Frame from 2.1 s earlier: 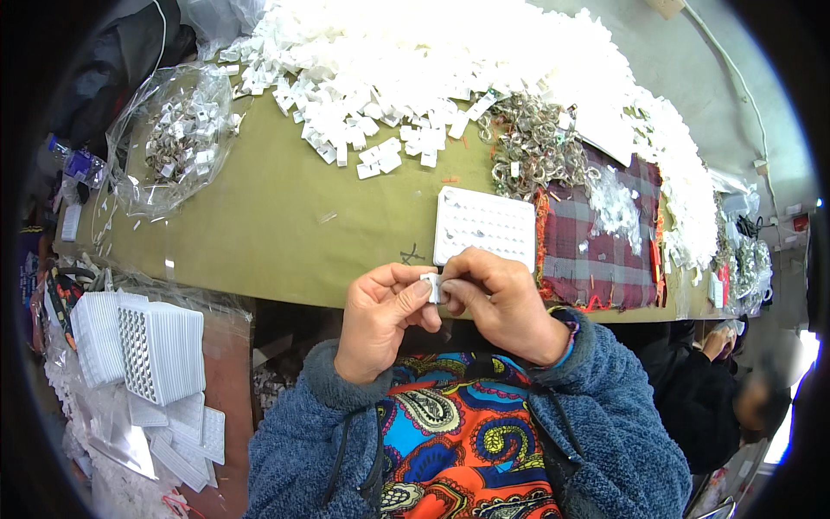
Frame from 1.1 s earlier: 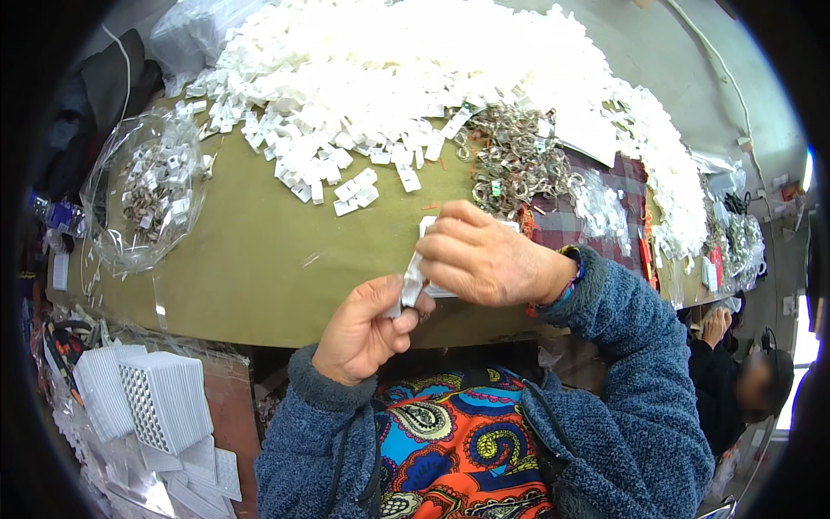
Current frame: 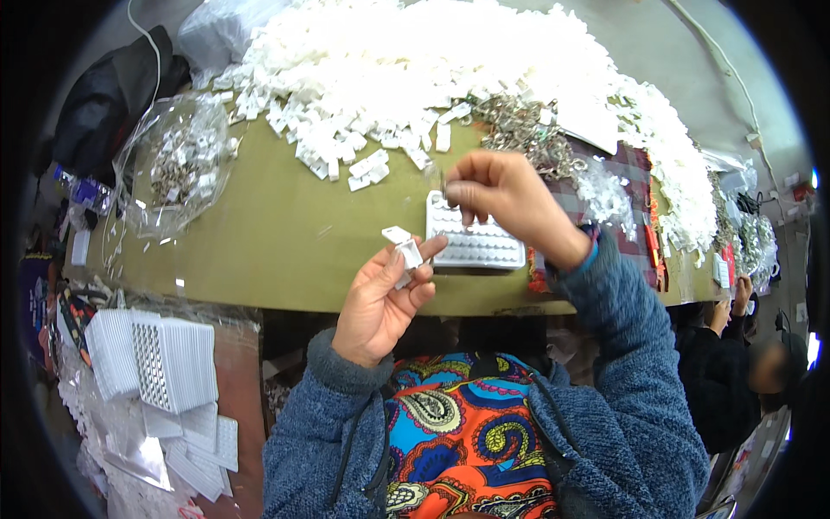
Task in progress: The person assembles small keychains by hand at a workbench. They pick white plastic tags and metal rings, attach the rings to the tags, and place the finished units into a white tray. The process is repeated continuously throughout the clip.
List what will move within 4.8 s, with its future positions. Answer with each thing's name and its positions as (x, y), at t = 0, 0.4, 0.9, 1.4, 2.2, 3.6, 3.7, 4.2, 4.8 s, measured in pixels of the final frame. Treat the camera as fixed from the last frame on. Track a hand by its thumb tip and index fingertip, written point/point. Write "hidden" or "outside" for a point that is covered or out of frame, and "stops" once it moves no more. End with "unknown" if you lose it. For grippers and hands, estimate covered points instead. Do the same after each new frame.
white plastic tag with metal loop: (402, 278) (396, 290) (410, 302) (420, 298) (417, 299) (435, 298) (431, 301) (412, 300) (427, 310)
white hinged plastic tag: (405, 247) (408, 271) (427, 278) (437, 273) (437, 277) (448, 282) (446, 287) (431, 286) (440, 296)
metal wire loop bundle: (445, 188) (441, 305) (447, 281) (456, 276) (456, 291) (500, 299) (492, 286) (495, 312) (497, 315)
left hand: (387, 249)/(416, 239) (396, 279)/(422, 266) (436, 294)/(436, 275) (446, 292)/(442, 274) (437, 291)/(447, 274) (464, 295)/(452, 275) (464, 294)/(450, 275) (444, 293)/(435, 282) (456, 305)/(449, 292)
right hand: (451, 191)/(448, 192) (453, 301)/(446, 296) (457, 285)/(458, 276) (458, 285)/(460, 272) (461, 295)/(457, 286) (473, 297)/(481, 269) (471, 297)/(480, 248) (460, 309)/(464, 304) (473, 304)/(467, 309)

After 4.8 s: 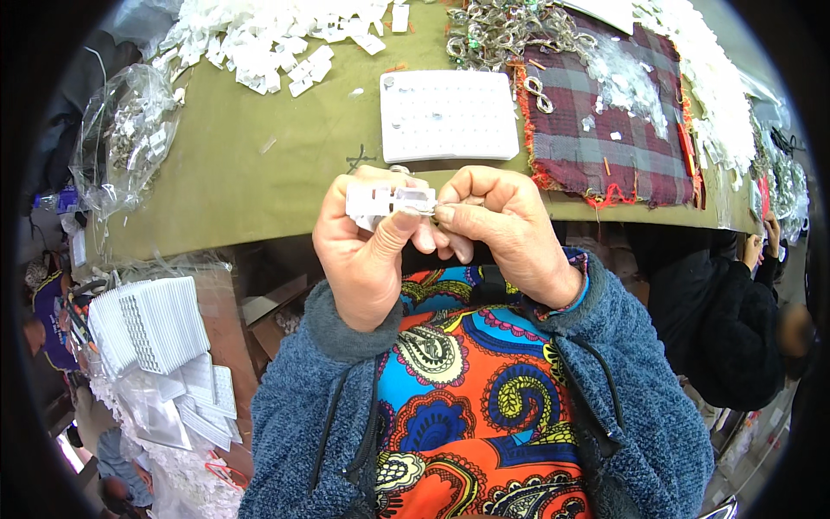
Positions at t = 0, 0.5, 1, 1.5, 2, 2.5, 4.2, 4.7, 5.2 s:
white plastic tag with metal loop: (367, 222) (378, 200) (370, 213) (349, 195) (330, 183) (334, 177) (338, 192) stops
white hinged plastic tag: (390, 200) (401, 182) (394, 190) (373, 178) (354, 160) (359, 149) (365, 169) (360, 164) (357, 168)
metal wire loop bundle: (479, 221) (483, 224) (478, 218) (429, 200) (397, 167) (401, 158) (406, 181) stops
left hand: (405, 211)/(400, 194) (404, 184)/(414, 173) (414, 200)/(401, 188) (357, 182)/(378, 168) (342, 170)/(356, 162) (345, 167)/(365, 145) (368, 181)/(371, 173) (362, 178)/(370, 168) (357, 182)/(364, 171)
right hand: (441, 208)/(436, 215) (441, 212)/(445, 197) (438, 206)/(443, 199) (440, 188)/(441, 174) (417, 95)/(416, 87) (420, 93)/(397, 78) (417, 134)/(414, 122) (436, 130)/(428, 117) (426, 130)/(412, 120)

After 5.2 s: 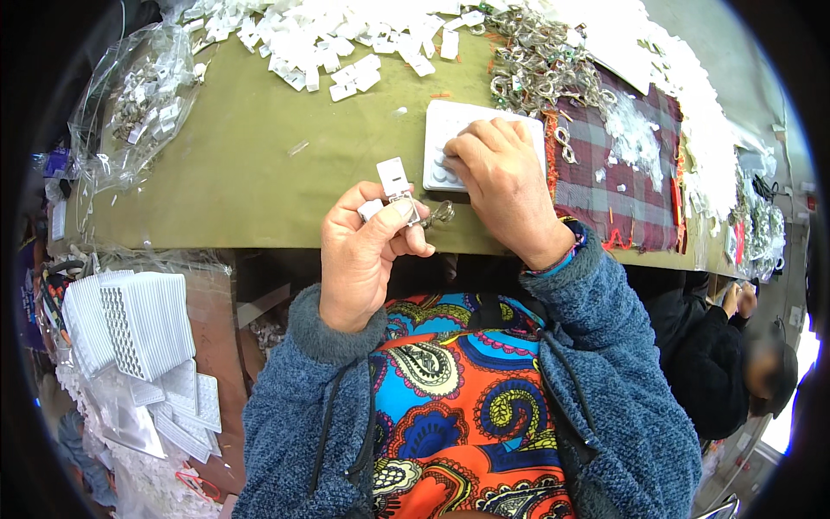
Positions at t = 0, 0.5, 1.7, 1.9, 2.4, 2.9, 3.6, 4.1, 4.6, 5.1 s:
white plastic tag with metal loop: (371, 209) (374, 215) (431, 251) (452, 254) (497, 250) (520, 240) (483, 238) (452, 240) (432, 229) hidden
white hinged plastic tag: (398, 189) (402, 193) (469, 240) (488, 240) (525, 255) (536, 256) (522, 248) (496, 244) (475, 232) (378, 233)
metal wire loop bundle: (442, 213) (446, 218) hidden hidden hidden (556, 262) hidden hidden hidden (413, 210)
left hand: (397, 204)/(404, 194) (398, 206)/(410, 195) (469, 257)/(468, 247) (485, 257)/(484, 253) (513, 238)/(526, 245) (528, 231)/(534, 239) (500, 236)/(519, 226) (481, 237)/(493, 227) (460, 224)/(475, 207) (373, 193)/(388, 214)
right hand: (462, 162)/(451, 150) (467, 164)/(455, 152) (509, 218)/(480, 210) (486, 237)/(485, 228) (527, 280)/(546, 265) (613, 217)/(621, 209) (542, 252)/(542, 235) (520, 246)/(516, 215) (496, 232)/(495, 220) (415, 73)/(430, 67)

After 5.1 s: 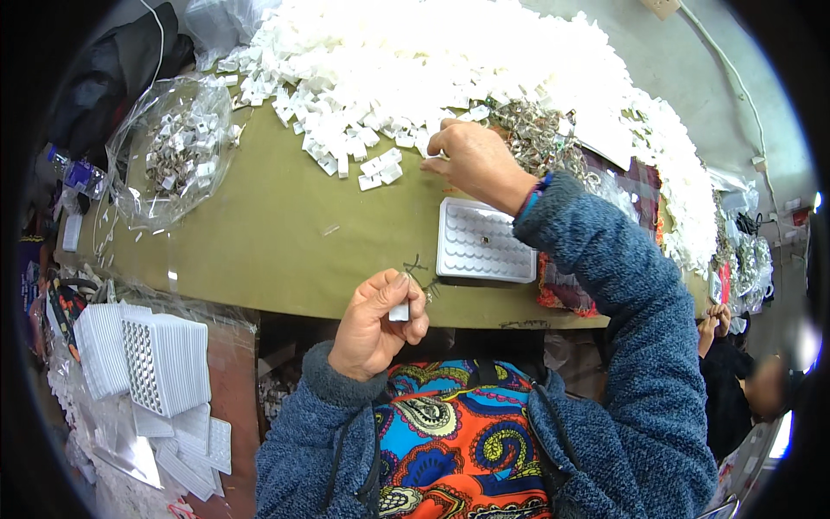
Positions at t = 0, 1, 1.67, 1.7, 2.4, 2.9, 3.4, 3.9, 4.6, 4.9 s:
white hinged plastic tag: (399, 310) (389, 298) (385, 296) (383, 295) (369, 287) (430, 304) (437, 319) (430, 311) (437, 311) (456, 320)
metal wire loop bundle: (429, 292) (339, 287) hidden hidden hidden hidden hidden hidden hidden hidden
white hinged plastic tag: (428, 147) (449, 244) (421, 284) (418, 281) (399, 268) (472, 304) (474, 323) (467, 307) (476, 303) (494, 310)
metal wire loop bundle: hidden hidden (516, 179) (517, 175) (573, 114) (497, 313) (489, 334) (482, 327) (494, 317) (496, 317)
left hand: (397, 276)/(408, 294) (424, 288)/(419, 264) (419, 300)/(419, 281) (415, 296)/(416, 278) (387, 281)/(389, 263) (447, 305)/(442, 281) (463, 323)/(462, 308) (455, 311)/(449, 289) (464, 308)/(455, 288) (476, 318)/(480, 311)
right hand: (429, 165)/(442, 160) (460, 234)/(451, 224) (520, 171)/(519, 167) (524, 165)/(523, 160) (590, 108)/(578, 105) (498, 319)/(494, 315) (493, 331)/(487, 336) (483, 330)/(483, 331) (499, 325)/(496, 323) (502, 321)/(497, 318)

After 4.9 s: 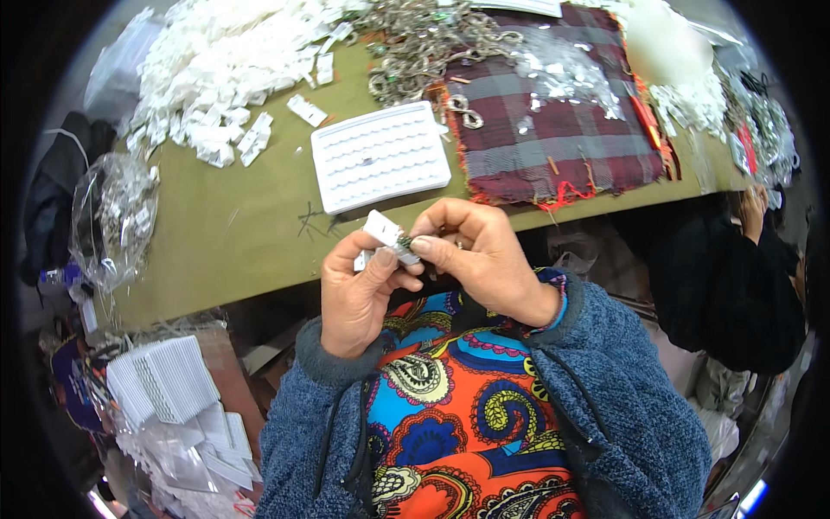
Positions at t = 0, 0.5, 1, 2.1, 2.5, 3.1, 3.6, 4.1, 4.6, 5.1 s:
white hinged plastic tag: (363, 259) (362, 257) (360, 256) (352, 275) (361, 266) (318, 269) (298, 233) (311, 216) (299, 220) (312, 226)
white hinged plastic tag: (390, 236) (389, 237) (384, 227) (374, 250) (380, 234) (342, 244) (313, 200) (321, 203) (317, 187) (325, 190)
metal wire loop bundle: (407, 243) (408, 245) hidden (435, 248) (430, 252) (379, 249) hidden hidden hidden hidden
white dimpled plastic tray: (380, 157) (380, 157) (380, 157) (380, 157) (380, 157) (380, 157) (380, 158) (372, 138) (365, 111) (352, 72)
left hand: (385, 250)/(394, 240) (386, 250)/(393, 236) (385, 241)/(386, 231) (393, 256)/(383, 240) (364, 241)/(391, 226) (340, 258)/(358, 239) (324, 212)/(322, 205) (339, 195)/(329, 176) (328, 197)/(325, 190) (338, 206)/(331, 196)
right hand: (416, 245)/(411, 242) (411, 248)/(413, 246) (414, 262)/(402, 239) (412, 254)/(418, 251) (417, 259)/(422, 252) (379, 164)/(385, 154) (444, 157)/(453, 138) (434, 141)/(436, 115) (428, 116)/(427, 101) (429, 102)/(443, 46)

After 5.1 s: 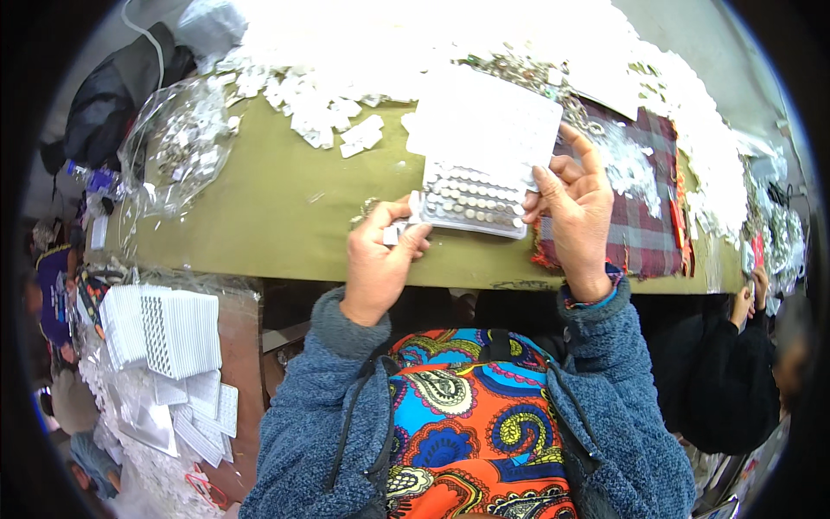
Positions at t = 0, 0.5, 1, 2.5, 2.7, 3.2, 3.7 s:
white hinged plastic tag: (392, 235) (393, 262) (381, 265) (445, 270) (446, 269) (433, 268) (433, 265)
white hinged plastic tag: (415, 208) (417, 235) (407, 238) (481, 248) (485, 254) (469, 251) (467, 251)
white dimpled plastic tray: (486, 119) (276, 207) stops
left hand: (423, 225)/(417, 214) (425, 254)/(415, 236) (419, 251)/(408, 234) (469, 263)/(480, 253) (470, 263)/(483, 253) (466, 263)/(473, 258) (464, 263)/(472, 255)
right hand: (536, 168)/(555, 126) (403, 138)/(401, 124) (528, 214)/(530, 207) (500, 272)/(496, 258) (508, 268)/(503, 250) (505, 259)/(506, 234) (524, 194)/(523, 182)

